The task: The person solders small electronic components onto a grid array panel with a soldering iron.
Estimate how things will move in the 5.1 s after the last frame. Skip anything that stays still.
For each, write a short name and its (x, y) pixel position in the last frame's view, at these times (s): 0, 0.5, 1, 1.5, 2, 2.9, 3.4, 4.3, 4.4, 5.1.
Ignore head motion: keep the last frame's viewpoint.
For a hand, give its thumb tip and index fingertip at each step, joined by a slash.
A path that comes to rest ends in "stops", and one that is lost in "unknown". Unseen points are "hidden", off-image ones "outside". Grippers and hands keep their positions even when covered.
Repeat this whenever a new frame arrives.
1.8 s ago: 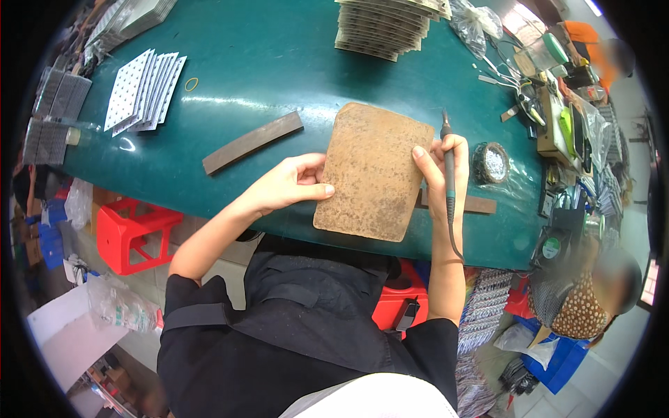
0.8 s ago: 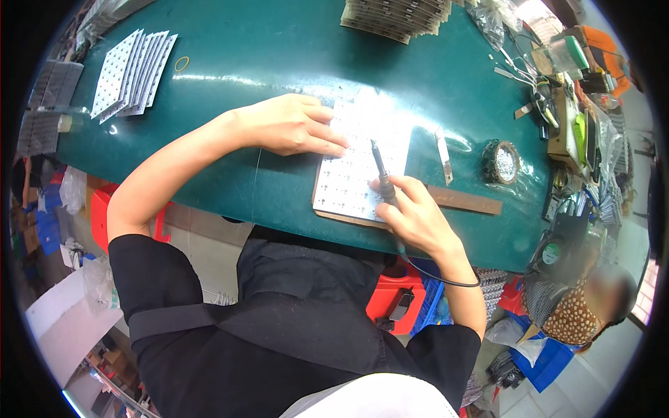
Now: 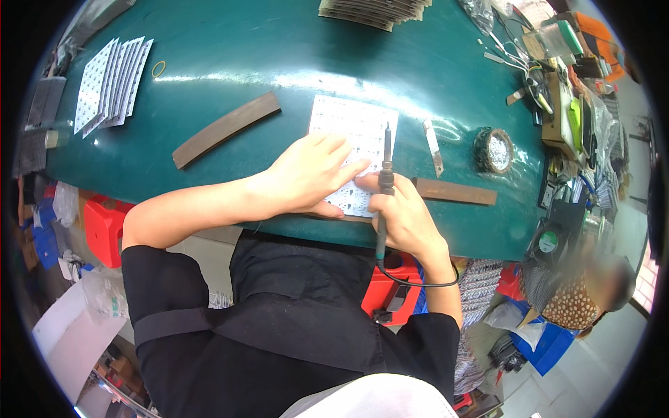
soldering iron: (385, 191) (431, 182) (411, 168) (356, 155) (350, 155) (384, 164) (369, 164) (364, 168) (365, 174) (362, 175)
long brown metal bar: (225, 129) (225, 129) (225, 129) (225, 129) (224, 130) (247, 147) stops
brown metal bar: (456, 192) (443, 184) (431, 178) stops
thin solder wire: hidden hidden hidden hidden (223, 180) (243, 143) (313, 102) (317, 110) (316, 115) (323, 120)
left hand: (338, 213)/(372, 159) (334, 212)/(369, 159) (332, 213)/(367, 159) (331, 197)/(343, 117) (260, 127)/(253, 95) (270, 98)/(282, 101) (319, 106)/(314, 95) (316, 115)/(315, 105) (314, 117)/(314, 106) (318, 120)/(315, 112)
right hand: (377, 213)/(373, 204) (407, 188)/(415, 184) (394, 183)/(397, 175) (330, 189)/(340, 161) (330, 190)/(333, 162) (359, 167)/(366, 148) (361, 157)/(366, 141) (356, 165)/(359, 146) (357, 171)/(362, 152) (354, 171)/(357, 153)

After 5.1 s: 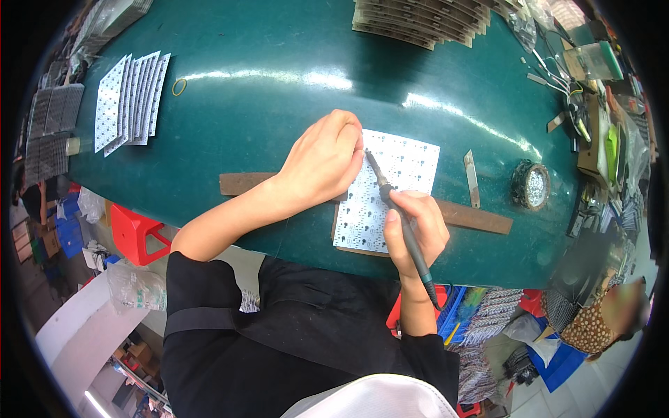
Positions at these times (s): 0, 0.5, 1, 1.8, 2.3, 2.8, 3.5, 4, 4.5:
soldering iron: (399, 216) (508, 250) (396, 235) (396, 239) (400, 238) (398, 241) (390, 252) (500, 248) (394, 260)
thin solder wire: (361, 150) (345, 152) (348, 158) (353, 159) (344, 166) (350, 168) (358, 183) (333, 172) (349, 198)
left hand: (355, 150)/(353, 142) (351, 154)/(347, 148) (346, 161)/(345, 154) (355, 166)/(352, 160) (347, 168)/(344, 163) (349, 173)/(348, 166) (354, 183)/(353, 178) (329, 176)/(331, 174) (341, 199)/(346, 196)
right hand: (391, 211)/(396, 193) (512, 231)/(523, 226) (388, 227)/(396, 211) (387, 229)/(394, 214) (393, 232)/(401, 217) (390, 233)/(396, 218) (382, 244)/(387, 230) (500, 241)/(509, 230) (387, 251)/(392, 240)

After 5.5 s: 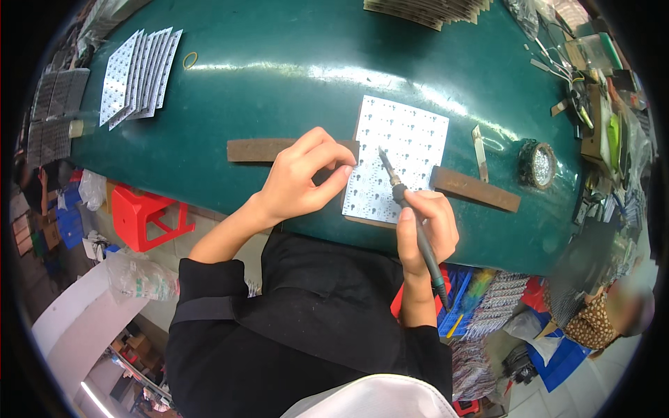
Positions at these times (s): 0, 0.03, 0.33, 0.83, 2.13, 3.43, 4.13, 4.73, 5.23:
soldering iron: (412, 217) (411, 219) (406, 228) (399, 227) (405, 240) (399, 252) (407, 251) (397, 259) (390, 261)
thin solder wire: (350, 166) (350, 166) (364, 170) (354, 170) (343, 185) (354, 187) (346, 203) (350, 196) (357, 196)
left hand: (344, 169)/(349, 162) (344, 169)/(348, 162) (352, 174)/(356, 169) (347, 172)/(353, 166) (339, 187)/(338, 181) (350, 189)/(350, 185) (344, 204)/(342, 197) (345, 200)/(343, 194) (348, 202)/(349, 198)
right hand: (404, 212)/(409, 198) (404, 211)/(408, 197) (397, 217)/(401, 206) (393, 218)/(396, 204) (400, 234)/(404, 220) (391, 244)/(398, 229) (401, 246)/(410, 231) (391, 251)/(397, 238) (382, 251)/(389, 240)

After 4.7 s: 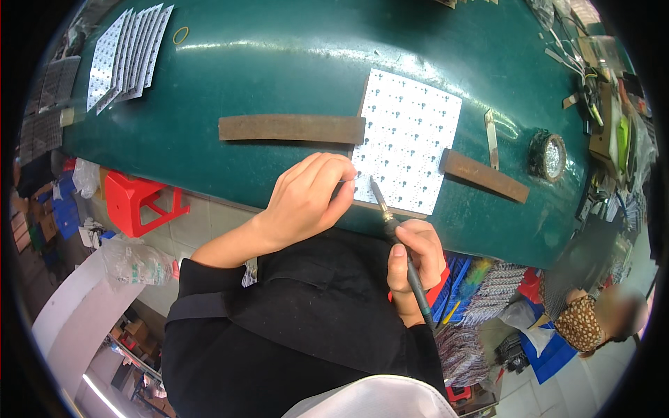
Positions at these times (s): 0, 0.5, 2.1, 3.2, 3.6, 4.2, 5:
soldering iron: (402, 249) (395, 250) hidden (464, 167) (452, 163) (444, 163) (438, 183)
thin solder wire: (354, 179) (361, 179) hidden hidden (399, 89) (398, 91) (400, 109)
left hand: (348, 183)/(347, 176) (351, 184)/(353, 180) (334, 133)/(333, 125) (388, 70)/(384, 60) (393, 92)/(392, 82) (392, 93)/(391, 86) (392, 111)/(391, 102)
right hand: (396, 240)/(403, 226) (387, 240)/(395, 227) (538, 179)/(543, 174) (459, 160)/(465, 146) (442, 150)/(452, 136) (432, 154)/(443, 140) (428, 172)/(438, 160)

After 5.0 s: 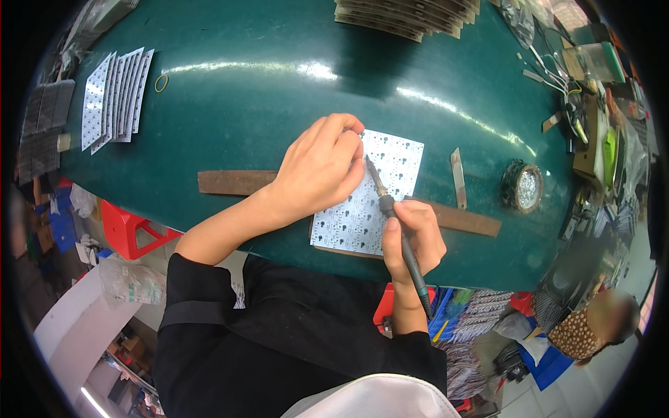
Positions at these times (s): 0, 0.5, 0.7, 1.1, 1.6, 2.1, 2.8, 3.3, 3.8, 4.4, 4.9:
soldering iron: (398, 228) (397, 237) (393, 244) (499, 247) (392, 251) (389, 256) (384, 269) (385, 262) (382, 275) (463, 273) (390, 291)
thin solder wire: (362, 157) (360, 165) (360, 171) (350, 169) (353, 181) (357, 185) (355, 202) (353, 194) (349, 207) (339, 215) (341, 223)
left hand: (354, 159)/(352, 151) (351, 167)/(351, 161) (353, 170)/(351, 164) (343, 173)/(342, 164) (348, 185)/(346, 180) (349, 187)/(351, 183) (347, 204)/(347, 201) (345, 197)/(344, 194) (342, 211)/(342, 209) (329, 220)/(329, 215) (335, 225)/(334, 223)
right hand: (389, 217)/(398, 207) (388, 226)/(397, 214) (386, 232)/(395, 221) (501, 235)/(512, 232) (385, 240)/(393, 231) (381, 244)/(389, 236) (377, 258)/(385, 250) (378, 251)/(387, 243) (377, 265)/(384, 258) (464, 251)/(475, 244) (388, 280)/(396, 273)

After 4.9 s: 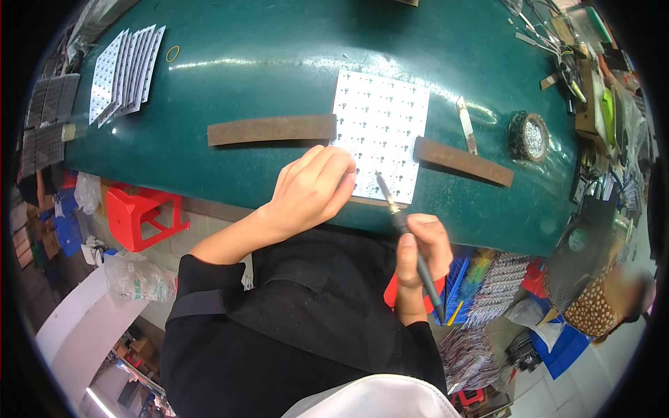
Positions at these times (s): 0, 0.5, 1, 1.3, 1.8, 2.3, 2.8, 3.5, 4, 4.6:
soldering iron: (410, 242) (397, 240) (395, 251) (394, 252) (397, 257) (512, 201) (441, 151) (436, 168) (431, 172) (428, 183)
thin solder wire: (354, 171) (361, 172) (357, 185) (357, 185) (357, 192) (372, 139) (386, 86) (387, 96) (390, 106) (389, 116)
left hand: (348, 175)/(347, 170) (355, 177)/(357, 173) (350, 187)/(348, 182) (351, 187)/(351, 183) (345, 199)/(352, 191) (330, 162)/(340, 149) (384, 88)/(381, 82) (382, 99)/(381, 92) (383, 109)/(383, 99) (383, 120)/(382, 109)
right hand: (407, 230)/(415, 221) (390, 229)/(398, 221) (389, 240)/(396, 233) (389, 240)/(395, 232) (390, 245)/(397, 237) (516, 172)/(529, 165) (431, 139)/(439, 128) (426, 158)/(436, 147) (422, 162)/(431, 150) (420, 173)/(428, 163)

